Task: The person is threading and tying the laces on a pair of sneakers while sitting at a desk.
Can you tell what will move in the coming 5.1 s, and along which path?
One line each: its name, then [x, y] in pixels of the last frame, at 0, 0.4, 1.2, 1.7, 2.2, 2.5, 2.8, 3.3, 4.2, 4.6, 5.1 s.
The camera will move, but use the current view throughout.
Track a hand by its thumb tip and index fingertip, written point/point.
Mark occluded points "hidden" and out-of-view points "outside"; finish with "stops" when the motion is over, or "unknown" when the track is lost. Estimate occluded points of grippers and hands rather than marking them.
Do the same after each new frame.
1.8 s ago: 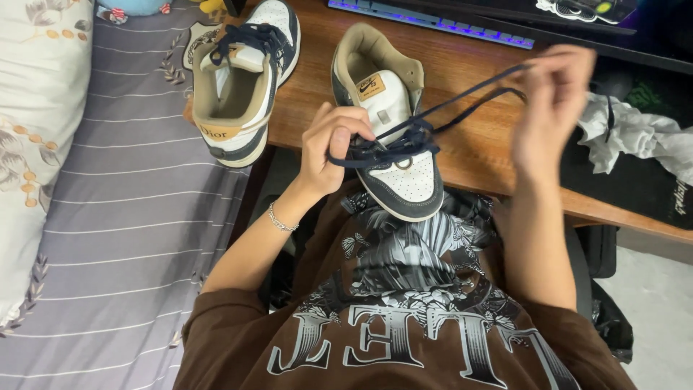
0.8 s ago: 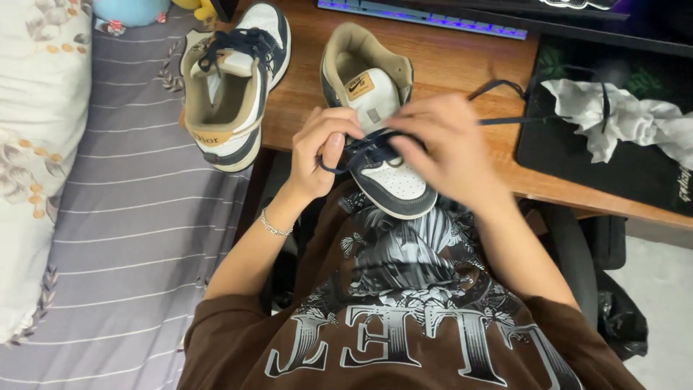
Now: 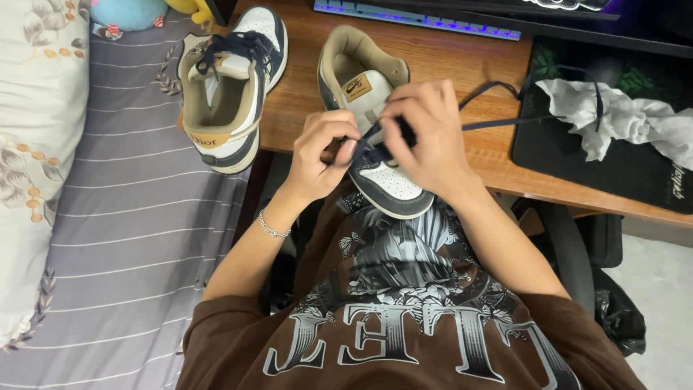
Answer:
navy shoelace: [369, 147] [392, 137] [400, 138] [406, 142] [417, 151] [424, 155] [418, 152] [416, 151] [409, 146] stops
left hand: [354, 142]/[361, 138] [364, 145]/[360, 139] [362, 144]/[370, 146] [410, 110]/[390, 108] [407, 115]/[388, 128] [408, 119]/[393, 122] [408, 114]/[394, 116] [409, 108]/[395, 115] [408, 114]/[403, 115] [407, 114]/[400, 115] [399, 115]/[400, 111]
right hand: [383, 119]/[384, 119] [435, 91]/[429, 93] [594, 91]/[593, 89] outside/[680, 74] [515, 114]/[559, 129] [448, 108]/[453, 101] [430, 109]/[419, 104] [435, 113]/[419, 92] [417, 112]/[415, 110] [417, 110]/[414, 115] [411, 109]/[413, 110]

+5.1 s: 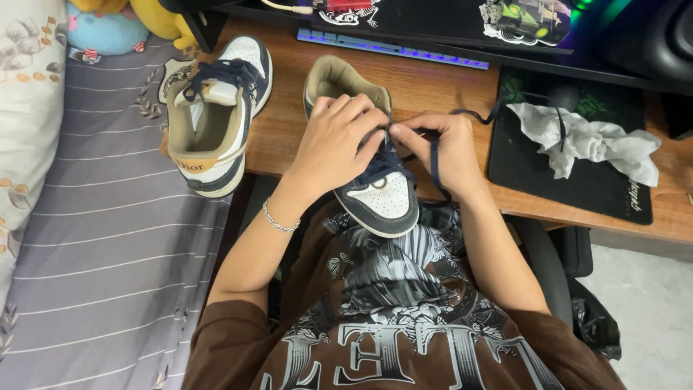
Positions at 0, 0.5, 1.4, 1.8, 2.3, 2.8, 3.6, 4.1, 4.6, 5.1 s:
navy shoelace: [388, 160] [382, 163] [380, 156] [379, 155] [372, 152] [371, 154] [367, 165] [363, 168] [368, 166] [376, 156]
left hand: [380, 133]/[380, 129] [368, 132]/[361, 133] [255, 93]/[252, 99] [340, 112]/[319, 110] [177, 46]/[170, 82] [228, 52]/[224, 62] [358, 170]/[354, 154] [353, 178]/[349, 163] [359, 172]/[348, 157] [362, 129]/[365, 113]
right hand: [391, 127]/[392, 128] [400, 132]/[379, 108] [400, 120]/[383, 118] [409, 118]/[383, 116] [391, 132]/[382, 120] [386, 159]/[394, 134] [368, 154]/[366, 147] [353, 164]/[360, 159] [369, 139]/[374, 139] [400, 110]/[389, 99]

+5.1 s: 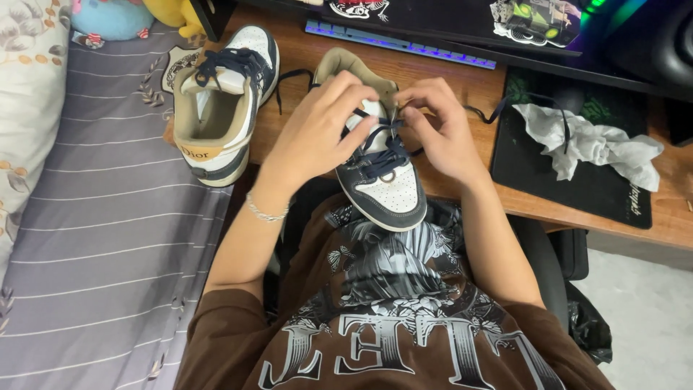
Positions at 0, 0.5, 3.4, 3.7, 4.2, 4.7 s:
left hand: [372, 124]/[375, 108] [378, 120]/[366, 125] [369, 158]/[367, 146] [369, 160]/[368, 156] [362, 155]/[362, 144] [356, 148]/[359, 143]
right hand: [410, 107]/[400, 95] [405, 107]/[390, 105] outside/[689, 173] [551, 111]/[539, 117] [386, 149]/[384, 148] [393, 141]/[387, 133]

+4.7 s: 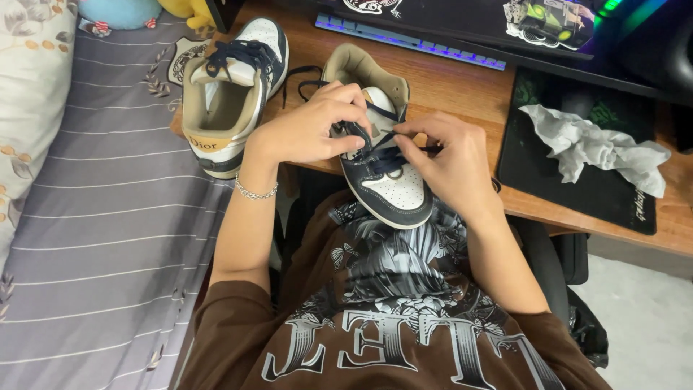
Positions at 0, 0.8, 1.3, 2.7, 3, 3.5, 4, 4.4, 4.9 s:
navy shoelace: [386, 156] [365, 143] [362, 144] [373, 155] [394, 150] [393, 145] [378, 154] [385, 151] [391, 145]
right hand: [400, 138]/[394, 130] [375, 147]/[379, 147] [360, 148]/[361, 149] [367, 154]/[386, 142] [470, 153]/[474, 143] [440, 102]/[440, 107] [370, 138]/[367, 135] [375, 131]/[379, 126] [581, 54]/[566, 59]

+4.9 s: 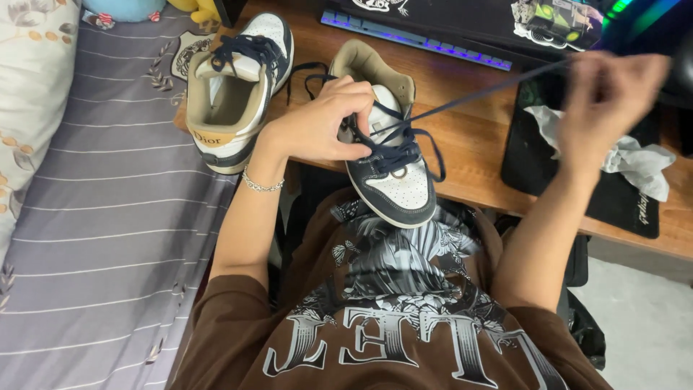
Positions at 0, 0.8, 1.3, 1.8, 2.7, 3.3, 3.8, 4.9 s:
white and navy sneaker: [382, 134] [380, 134] [381, 134] [380, 133] [378, 150] stops
navy shoelace: [395, 143] [396, 143] [388, 151] [392, 141] [385, 147] [392, 159] [403, 170] [394, 156]
left hand: [367, 153]/[358, 136] [366, 152]/[355, 135] [362, 151]/[355, 133] [366, 151]/[355, 133] [369, 135]/[343, 127] [408, 116]/[403, 119] [416, 133]/[401, 132] [395, 132]/[402, 135]
right hand: [591, 54]/[576, 59] [576, 83]/[592, 45] [379, 123]/[383, 123] [486, 65]/[480, 76] [691, 102]/[655, 120] outside/[647, 109] [476, 109]/[459, 129] [429, 133]/[432, 125]

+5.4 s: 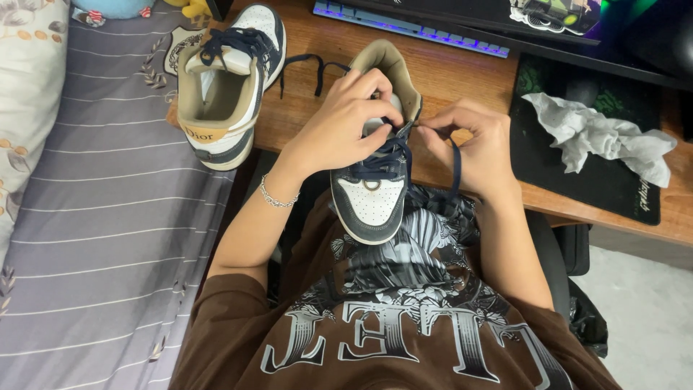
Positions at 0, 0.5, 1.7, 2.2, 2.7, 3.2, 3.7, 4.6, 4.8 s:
navy shoelace: [390, 151] [389, 152] [380, 137] [380, 139] [376, 139] [390, 147] [408, 151] [384, 147] [376, 154]
left hand: [391, 128]/[398, 128] [404, 125]/[404, 122] [216, 6]/[223, 2] [319, 76]/[298, 83] [200, 7]/[190, 56] [405, 146]/[402, 131] [423, 159]/[432, 138] [380, 107]/[382, 114] [359, 128]/[371, 116]
right hand: [418, 128]/[423, 129] [407, 133]/[422, 130] [426, 118]/[409, 108] [419, 131]/[412, 112] [417, 137]/[410, 109] [365, 163]/[368, 154] [408, 165]/[395, 141] [421, 128]/[412, 108] [365, 166]/[361, 152]

